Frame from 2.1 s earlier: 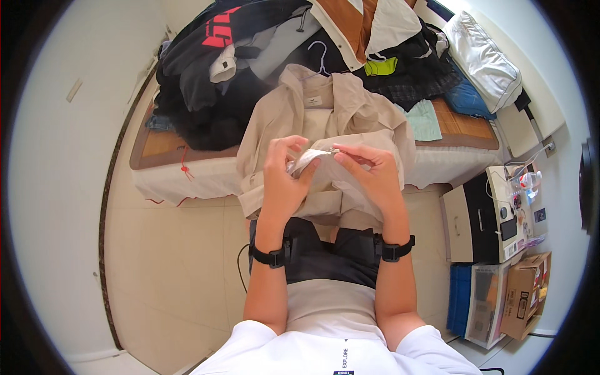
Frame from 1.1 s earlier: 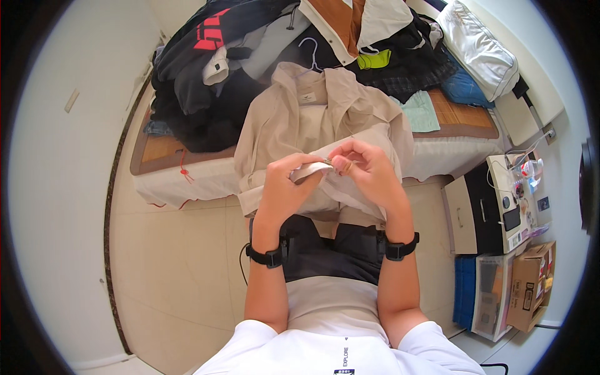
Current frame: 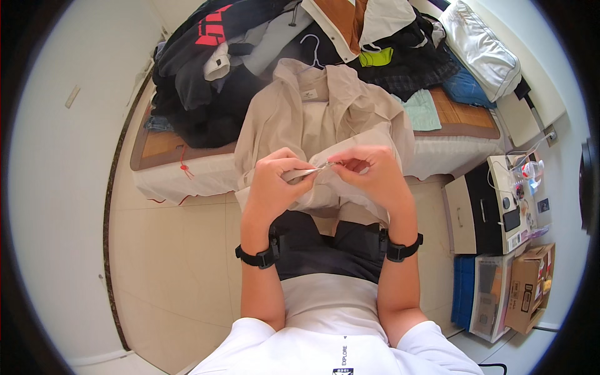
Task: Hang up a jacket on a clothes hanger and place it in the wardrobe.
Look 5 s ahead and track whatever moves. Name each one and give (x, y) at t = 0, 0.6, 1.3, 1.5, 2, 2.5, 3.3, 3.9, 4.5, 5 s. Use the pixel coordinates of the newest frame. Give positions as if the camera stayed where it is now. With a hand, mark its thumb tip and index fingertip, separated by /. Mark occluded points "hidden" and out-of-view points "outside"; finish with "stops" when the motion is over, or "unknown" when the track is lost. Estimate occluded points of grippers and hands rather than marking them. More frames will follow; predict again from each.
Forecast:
beige hooded jacket: (321, 131) (320, 133) (320, 135) (318, 135) (319, 135) (320, 133) (340, 134) (331, 151) (326, 150) (319, 165)
left hand: (312, 173)/(311, 165) (318, 178)/(316, 171) (320, 177)/(317, 169) (321, 178)/(319, 170) (320, 177)/(325, 168) (317, 177)/(323, 171) (309, 206)/(313, 202) (328, 264)/(337, 266) (330, 218)/(316, 222) (336, 252)/(323, 255)
right hand: (339, 167)/(334, 159) (343, 176)/(336, 167) (336, 180)/(330, 173) (337, 180)/(332, 175) (336, 178)/(334, 172) (333, 173)/(326, 172) (320, 195)/(319, 195) (338, 192)/(336, 189) (331, 205)/(331, 201) (360, 155)/(361, 154)

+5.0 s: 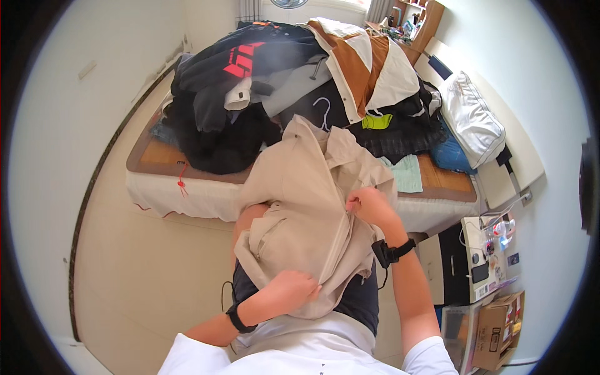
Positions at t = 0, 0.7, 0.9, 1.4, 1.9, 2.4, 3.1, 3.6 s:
beige hooded jacket: (314, 211) (315, 225) (312, 205) (311, 220) (319, 229) (318, 229) (327, 235) (324, 248)
lavender clothes hanger: (324, 124) (324, 124) (324, 124) (324, 124) (324, 124) (358, 152) (425, 201) (426, 234)
left hand: (320, 288)/(306, 289) (330, 224)/(312, 224) (345, 212)/(333, 211) (343, 250)/(341, 250) (355, 307)/(353, 306) (353, 314)/(352, 312) (316, 218)/(302, 200) (316, 230)/(311, 226)
right hand: (350, 208)/(350, 207) (347, 208)/(349, 206) (347, 205)/(349, 204) (351, 186)/(349, 187) (364, 164)/(362, 161) (356, 150)/(357, 157) (459, 182)/(444, 190) (408, 228)/(411, 204)

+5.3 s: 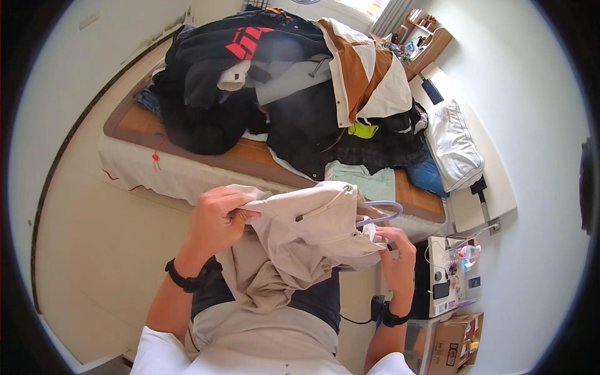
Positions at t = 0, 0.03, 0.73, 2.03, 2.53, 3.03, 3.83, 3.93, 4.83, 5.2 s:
beige hooded jacket: (295, 239) (294, 239) (306, 233) (300, 235) (294, 239) (287, 223) (292, 211) (294, 209) (288, 219) (297, 228)
lavender clothes hanger: (370, 218) (369, 219) (379, 216) (373, 216) (370, 220) (317, 181) (271, 127) (274, 126) (328, 147) (361, 199)
left hand: (249, 208)/(254, 201) (249, 208)/(253, 201) (249, 216)/(252, 211) (255, 229)/(244, 221) (258, 237)/(241, 234) (215, 216)/(198, 220) (195, 195)/(185, 200) (197, 195)/(186, 199) (207, 203)/(193, 206) (231, 224)/(210, 224)
right hand: (379, 248)/(380, 232) (379, 246)/(379, 232) (430, 224)/(427, 226) (418, 224)/(411, 200) (381, 220)/(379, 221) (379, 244)/(377, 251) (325, 237)/(309, 239) (326, 237)/(310, 239) (339, 251)/(333, 261) (409, 237)/(391, 251)

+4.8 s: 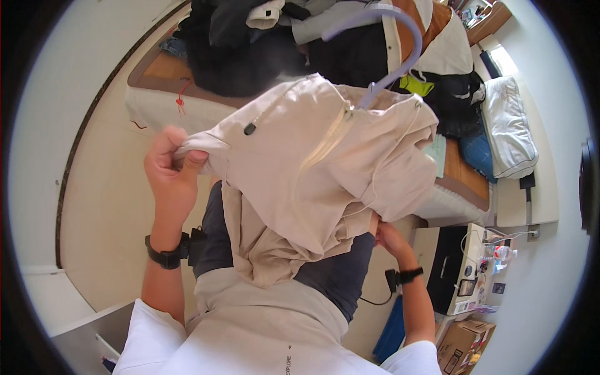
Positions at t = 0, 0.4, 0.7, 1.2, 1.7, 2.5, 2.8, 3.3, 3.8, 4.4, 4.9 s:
beige hooded jacket: (309, 173) (317, 188) (315, 208) (293, 196) (304, 200) (315, 195) (309, 205) (302, 217) (311, 217) (300, 195) (305, 190)
lavender clothes hanger: (372, 91) (411, 165) (430, 257) (410, 145) (401, 148) (399, 176) (425, 184) (452, 221) (486, 216) (418, 119) (405, 127)
left hand: (205, 147)/(192, 151) (229, 174)/(207, 172) (251, 225)/(218, 227) (208, 200)/(186, 199) (211, 189)/(209, 182) (257, 193)/(248, 182) (259, 195)/(248, 184) (270, 197)/(264, 193) (276, 201)/(251, 187) (233, 174)/(218, 171) (228, 165)/(201, 159)
right hand: (372, 219)/(363, 229) (455, 224)/(430, 236) (433, 178)/(435, 207) (403, 194)/(404, 171) (412, 187)/(408, 181) (471, 158)/(453, 144) (481, 167)/(454, 170) (372, 231)/(359, 188) (427, 193)/(435, 178) (403, 189)/(433, 138) (435, 172)/(432, 174)

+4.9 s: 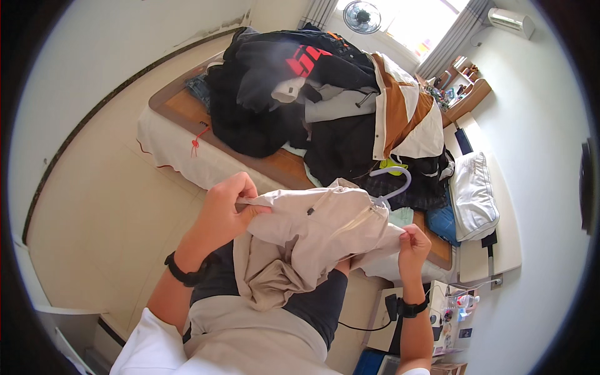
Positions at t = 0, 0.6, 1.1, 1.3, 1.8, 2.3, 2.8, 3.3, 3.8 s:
beige hooded jacket: (314, 234) (315, 217) (358, 110) (374, 83) (339, 91) (340, 52) (276, 38) (196, 50) (132, 66)
lavender clothes hanger: (383, 198) (397, 155) outside hidden hidden hidden hidden hidden hidden
left hand: (271, 207)/(249, 199) (273, 159)/(261, 153) (212, 108)/(199, 103) (228, 162)/(221, 181) (196, 179)/(202, 177) (209, 202)/(218, 193) (267, 243)/(265, 238) (217, 254)/(215, 254) (186, 288)/(185, 287)
right hand: (401, 229)/(399, 232) (399, 218)/(404, 227) (504, 79)/(492, 94) (532, 62)/(515, 69) (512, 49)/(503, 66) unknown

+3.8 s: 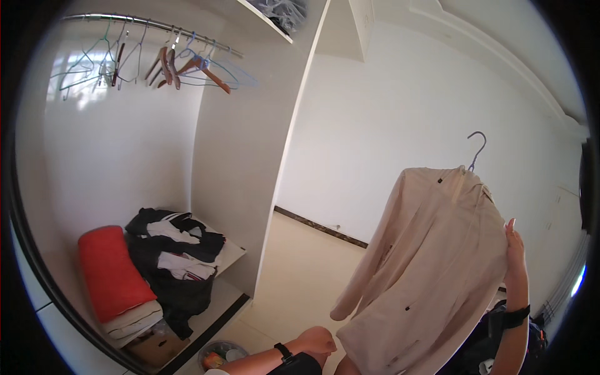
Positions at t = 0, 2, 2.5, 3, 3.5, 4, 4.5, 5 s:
beige hooded jacket: (436, 272) hidden hidden (315, 283) (303, 273) (282, 268) (258, 224) (234, 178)
lavender clothes hanger: (472, 167) hidden hidden hidden (333, 143) (297, 145) (286, 103) (278, 57)
small round trash bin: (223, 358) outside hidden hidden hidden hidden hidden hidden
left hand: (331, 348)/(328, 348) outside unknown

